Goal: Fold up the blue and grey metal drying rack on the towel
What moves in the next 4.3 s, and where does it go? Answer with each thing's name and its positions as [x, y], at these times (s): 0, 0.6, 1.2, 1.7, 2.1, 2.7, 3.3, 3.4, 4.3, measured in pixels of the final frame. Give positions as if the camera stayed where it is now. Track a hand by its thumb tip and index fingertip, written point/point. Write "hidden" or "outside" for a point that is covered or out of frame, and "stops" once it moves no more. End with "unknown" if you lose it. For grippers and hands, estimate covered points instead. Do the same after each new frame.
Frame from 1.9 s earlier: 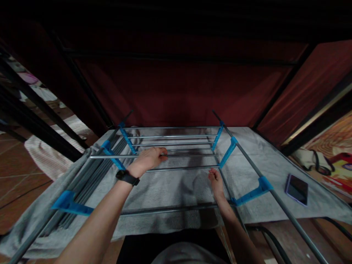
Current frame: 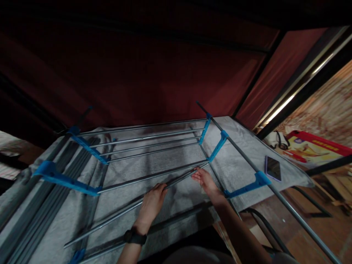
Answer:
grey metal rod: [150, 197] [156, 182] [160, 172] [157, 175] [157, 179] [159, 176] [156, 174] [156, 172] [159, 172]
left hand: [165, 189]/[167, 187] [169, 176]/[171, 173] [169, 168]/[170, 167] [168, 171]/[169, 169] [170, 176]/[171, 173] [170, 173]/[171, 171] [170, 170]/[171, 168] stops
right hand: [197, 167]/[196, 170] [202, 156]/[202, 159] [207, 147]/[206, 150] [203, 152]/[202, 154] [202, 159]/[201, 161] [202, 157]/[202, 159] [205, 157]/[204, 160] [204, 157]/[204, 160] [191, 166]/[187, 161]

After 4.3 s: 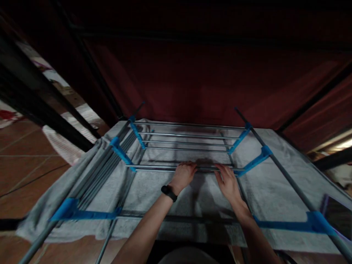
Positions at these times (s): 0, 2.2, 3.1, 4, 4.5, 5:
left hand: [195, 170]/[196, 169] [115, 156]/[130, 160] [117, 154]/[124, 163] [117, 156]/[131, 159] [123, 156]/[131, 160] [122, 166]/[126, 168]
right hand: [216, 173]/[212, 166] [133, 169]/[131, 167] [133, 168]/[127, 161] [134, 168]/[131, 165] [141, 171]/[138, 160] [191, 160]/[186, 157]

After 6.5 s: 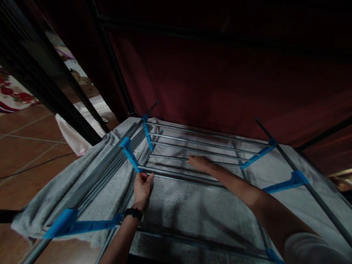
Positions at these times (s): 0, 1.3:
grey metal rod: [195, 160] [183, 208]
right hand: [188, 162]/[190, 162] [185, 213]/[177, 214]

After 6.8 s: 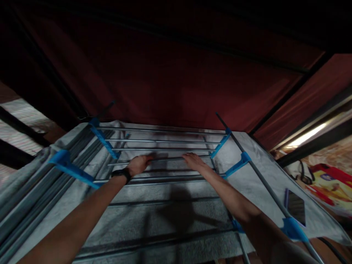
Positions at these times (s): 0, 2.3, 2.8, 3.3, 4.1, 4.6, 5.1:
grey metal rod: [163, 158] [172, 160] stops
left hand: [149, 163]/[153, 162] [83, 187]/[82, 187] [102, 159]/[100, 158] [119, 162]/[117, 159] [119, 162]/[120, 158] [120, 163]/[120, 160] unknown
right hand: [186, 161]/[182, 159] [149, 163]/[146, 158] [145, 164]/[143, 158] [134, 164]/[130, 161] [125, 162]/[119, 157] [126, 162]/[122, 161] [126, 162]/[122, 161]

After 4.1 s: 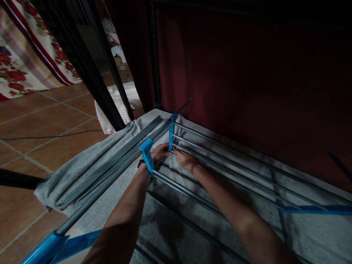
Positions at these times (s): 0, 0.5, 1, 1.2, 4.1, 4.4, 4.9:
grey metal rod: [198, 230] [198, 230] [198, 230] [198, 230] [198, 230] [212, 239] [216, 238]
right hand: [177, 157]/[173, 149] [177, 157]/[174, 153] [177, 157]/[174, 154] [178, 157]/[174, 153] [295, 219]/[303, 212] [215, 245]/[207, 230] [218, 246]/[212, 239]

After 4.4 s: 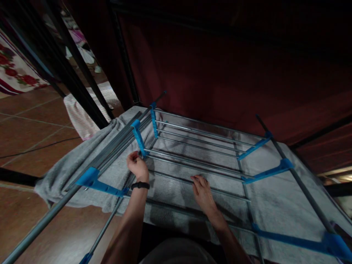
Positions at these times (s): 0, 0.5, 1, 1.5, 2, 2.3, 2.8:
grey metal rod: [194, 184] [197, 185] [184, 177] [190, 167] [193, 162] [193, 160] [195, 155]
left hand: [138, 158]/[137, 155] [171, 181]/[177, 178] [166, 177]/[169, 173] [173, 170]/[173, 165] [177, 165]/[177, 160] [177, 163]/[177, 158] [178, 156]/[180, 152]
right hand: [196, 186]/[189, 180] [199, 188]/[195, 186] [209, 182]/[204, 179] [219, 170]/[215, 167] [225, 164]/[220, 161] [226, 164]/[221, 161] [226, 163]/[221, 156]

